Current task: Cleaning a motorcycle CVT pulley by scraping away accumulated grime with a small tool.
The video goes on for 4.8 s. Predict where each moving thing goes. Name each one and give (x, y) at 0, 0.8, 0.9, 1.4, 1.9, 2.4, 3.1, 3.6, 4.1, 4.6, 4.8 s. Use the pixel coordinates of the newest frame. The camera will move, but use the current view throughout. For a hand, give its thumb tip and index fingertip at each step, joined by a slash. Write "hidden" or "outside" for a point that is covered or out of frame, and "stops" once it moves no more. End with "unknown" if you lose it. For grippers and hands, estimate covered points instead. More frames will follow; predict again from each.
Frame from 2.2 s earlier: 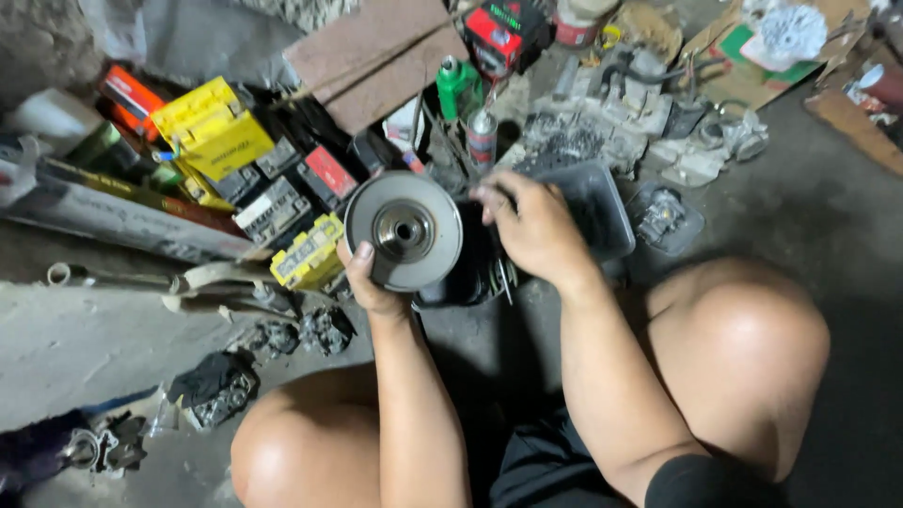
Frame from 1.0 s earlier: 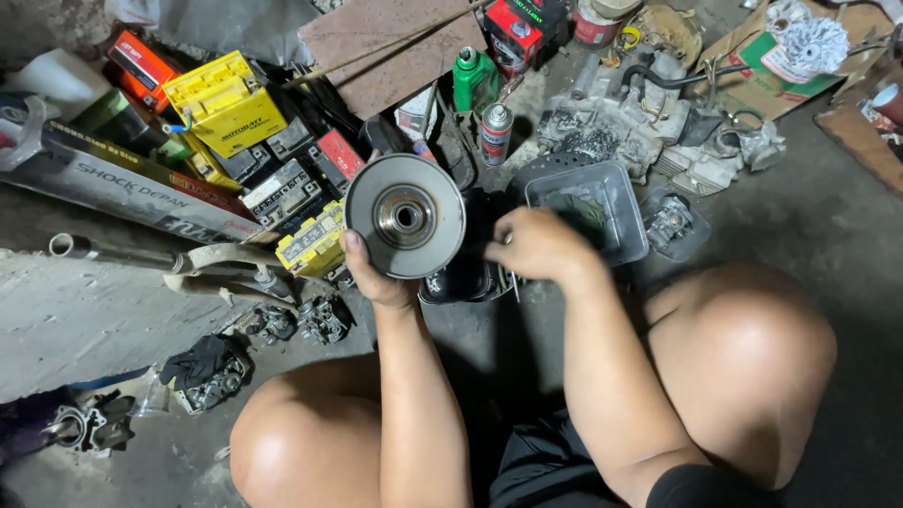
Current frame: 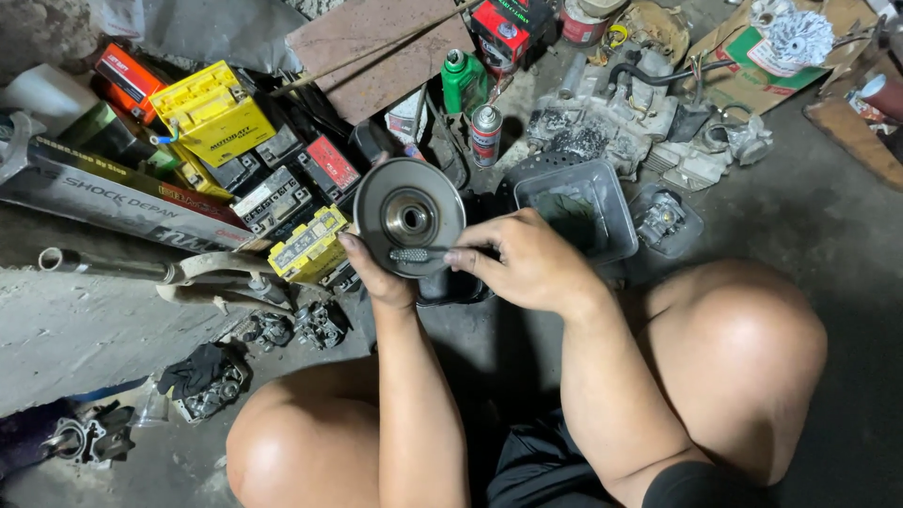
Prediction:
round metal CVT pulley: (409, 219) (414, 228) (405, 227) (387, 220) (413, 228) (397, 224) (407, 230) (396, 216) (399, 220) (432, 229) (434, 233)
small dark toothbrush: (437, 255) (470, 202) (469, 211) (449, 252) (460, 195) (468, 243) (473, 203) (471, 248) (462, 257) (439, 226) (461, 190)
left hand: (340, 230)/(390, 184) (368, 231)/(400, 205) (363, 242)/(392, 176) (352, 232)/(350, 173) (406, 263)/(386, 165) (419, 256)/(366, 160) (420, 267)/(375, 168) (410, 248)/(350, 162) (364, 249)/(373, 158) (379, 260)/(446, 216) (372, 252)/(443, 222)
right hand: (457, 255)/(456, 269) (491, 207)/(485, 218) (489, 214)/(484, 231) (467, 249)/(470, 271) (475, 199)/(471, 203) (486, 239)/(483, 265) (485, 204)/(481, 211) (490, 245)/(484, 272) (472, 255)/(478, 274) (456, 229)/(449, 231) (472, 200)/(471, 202)

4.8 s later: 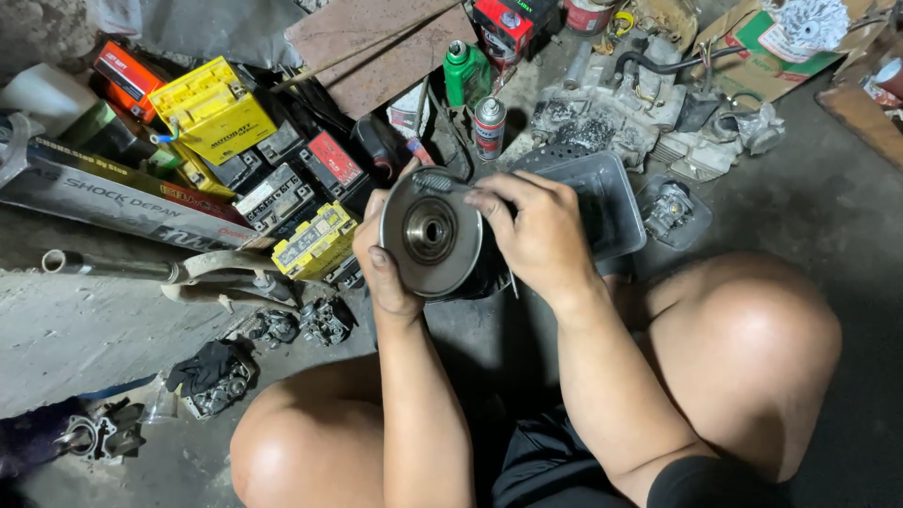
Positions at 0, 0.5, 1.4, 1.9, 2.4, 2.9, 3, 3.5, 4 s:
round metal CVT pulley: (432, 231) (440, 240) (413, 231) (411, 228) (397, 233) (373, 230) (374, 230) (387, 222) (413, 215)
small dark toothbrush: (460, 188) (447, 207) (485, 217) (481, 215) (466, 211) (441, 247) (440, 255) (440, 254) (465, 200)
left hand: (369, 251)/(442, 220) (384, 234)/(451, 224) (383, 240)/(421, 229) (403, 257)/(390, 167) (379, 271)/(354, 172) (356, 269)/(325, 182) (355, 269)/(326, 183) (386, 260)/(333, 171) (428, 242)/(379, 158)
right hand: (471, 198)/(469, 200) (460, 209)/(461, 207) (499, 221)/(493, 237) (494, 218)/(489, 234) (479, 216)/(476, 231) (447, 248)/(453, 269) (445, 257)/(457, 280) (447, 253)/(459, 280) (479, 195)/(473, 215)

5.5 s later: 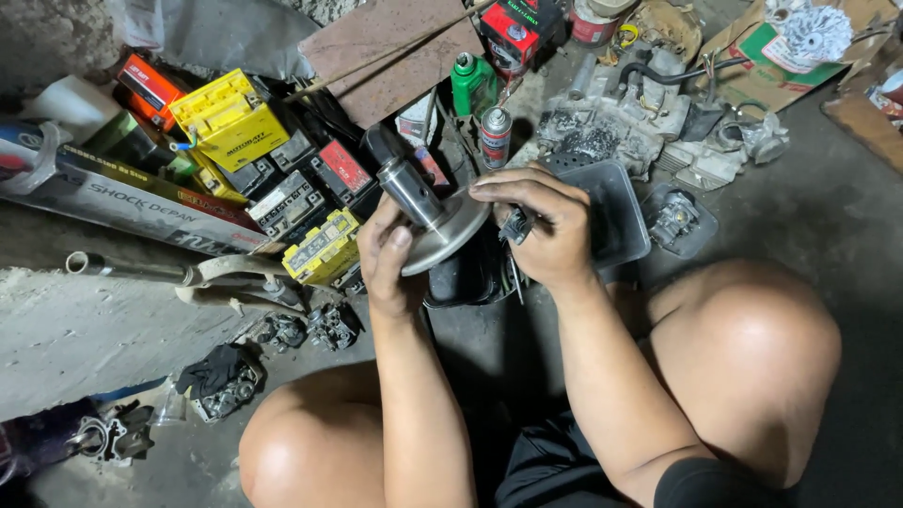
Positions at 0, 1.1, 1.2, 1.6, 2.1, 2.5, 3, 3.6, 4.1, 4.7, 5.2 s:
round metal CVT pulley: (439, 226) (396, 193) (397, 191) (400, 192) (383, 193) (412, 190) (405, 197) (401, 197) (395, 196) (423, 193) (434, 194)
small dark toothbrush: (516, 226) (448, 219) (437, 233) (443, 214) (432, 231) (437, 247) (467, 221) (453, 246) (467, 217) (454, 246) (453, 198)
left hand: (407, 242)/(420, 187) (328, 208)/(369, 169) (330, 210)/(365, 173) (329, 204)/(367, 172) (321, 225)/(351, 180) (345, 215)/(396, 177) (335, 225)/(379, 174) (337, 236)/(369, 183) (330, 229)/(368, 173) (340, 214)/(419, 163) (363, 216)/(416, 170)
right hand: (489, 188)/(474, 198) (455, 222)/(453, 236) (449, 232)/(450, 249) (463, 213)/(458, 224) (447, 230)/(443, 244) (453, 244)/(442, 254) (488, 217)/(483, 232) (475, 244)/(467, 261) (480, 217)/(473, 227) (474, 246)/(461, 247) (465, 208)/(458, 217)

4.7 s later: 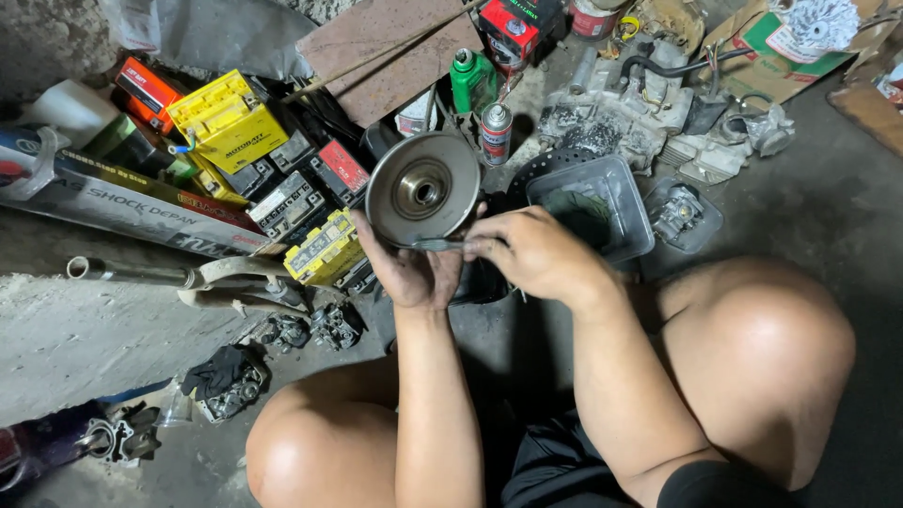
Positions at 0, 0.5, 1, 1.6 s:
small dark toothbrush: (456, 244) (453, 196) (472, 182) (480, 189)
left hand: (339, 214)/(419, 160) (363, 215)/(416, 167) (345, 220)/(392, 166) (351, 211)/(402, 168)
right hand: (476, 244)/(462, 245) (466, 206)/(458, 215) (490, 194)/(480, 210) (501, 199)/(495, 192)

